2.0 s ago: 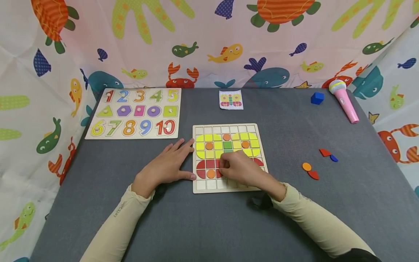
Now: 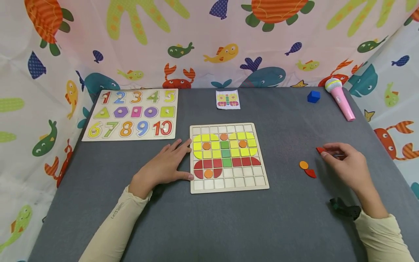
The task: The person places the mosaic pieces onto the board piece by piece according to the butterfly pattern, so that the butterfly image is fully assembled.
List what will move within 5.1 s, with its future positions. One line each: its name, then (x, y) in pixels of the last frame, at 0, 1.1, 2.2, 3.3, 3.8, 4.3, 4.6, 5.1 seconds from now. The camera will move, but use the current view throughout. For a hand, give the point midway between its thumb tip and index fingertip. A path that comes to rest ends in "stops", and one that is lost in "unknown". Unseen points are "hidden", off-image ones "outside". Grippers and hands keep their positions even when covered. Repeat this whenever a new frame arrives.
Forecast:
blue semicircle mosaic piece: hidden (329, 156) (309, 146) (251, 159) (230, 170) stops
right hand: (323, 150) (332, 157) (309, 148) (251, 162) (230, 172) (228, 172) (229, 172) (234, 168)

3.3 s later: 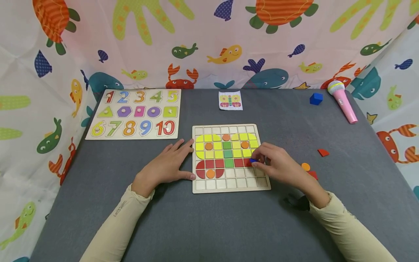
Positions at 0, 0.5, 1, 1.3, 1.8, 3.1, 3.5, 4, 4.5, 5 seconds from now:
blue semicircle mosaic piece: (253, 160) (232, 171) stops
red quarter-circle mosaic piece: (323, 153) (323, 153) (323, 153) (323, 153) (323, 153) (322, 152) (323, 152) (321, 152) (299, 147) (273, 151)
right hand: (253, 163) (232, 173) (230, 172) (231, 172) (236, 169) (317, 154) (324, 153) (321, 152) (297, 149) (272, 149)

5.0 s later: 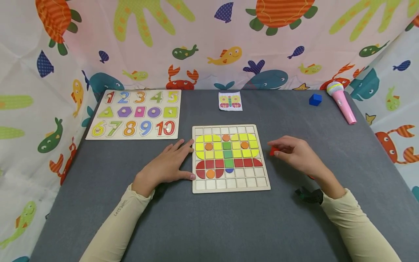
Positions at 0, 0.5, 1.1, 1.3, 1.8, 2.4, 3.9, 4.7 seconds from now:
red quarter-circle mosaic piece: (273, 151) (250, 161) (241, 172) stops
orange round mosaic piece: (305, 167) (305, 167) (305, 167) (305, 167) (305, 167) (305, 167) (299, 164) (254, 169)
right hand: (271, 150) (253, 158) (244, 171) (244, 171) (242, 171) (251, 167) (297, 161) (257, 168)

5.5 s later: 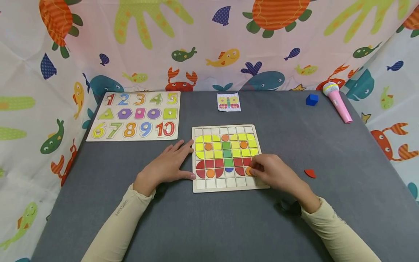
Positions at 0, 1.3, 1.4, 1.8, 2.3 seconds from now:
red quarter-circle mosaic piece: (310, 173) (309, 171) (307, 171) (302, 167) (265, 168)
right hand: (251, 171) (306, 172) (306, 171) (302, 162) (267, 167)

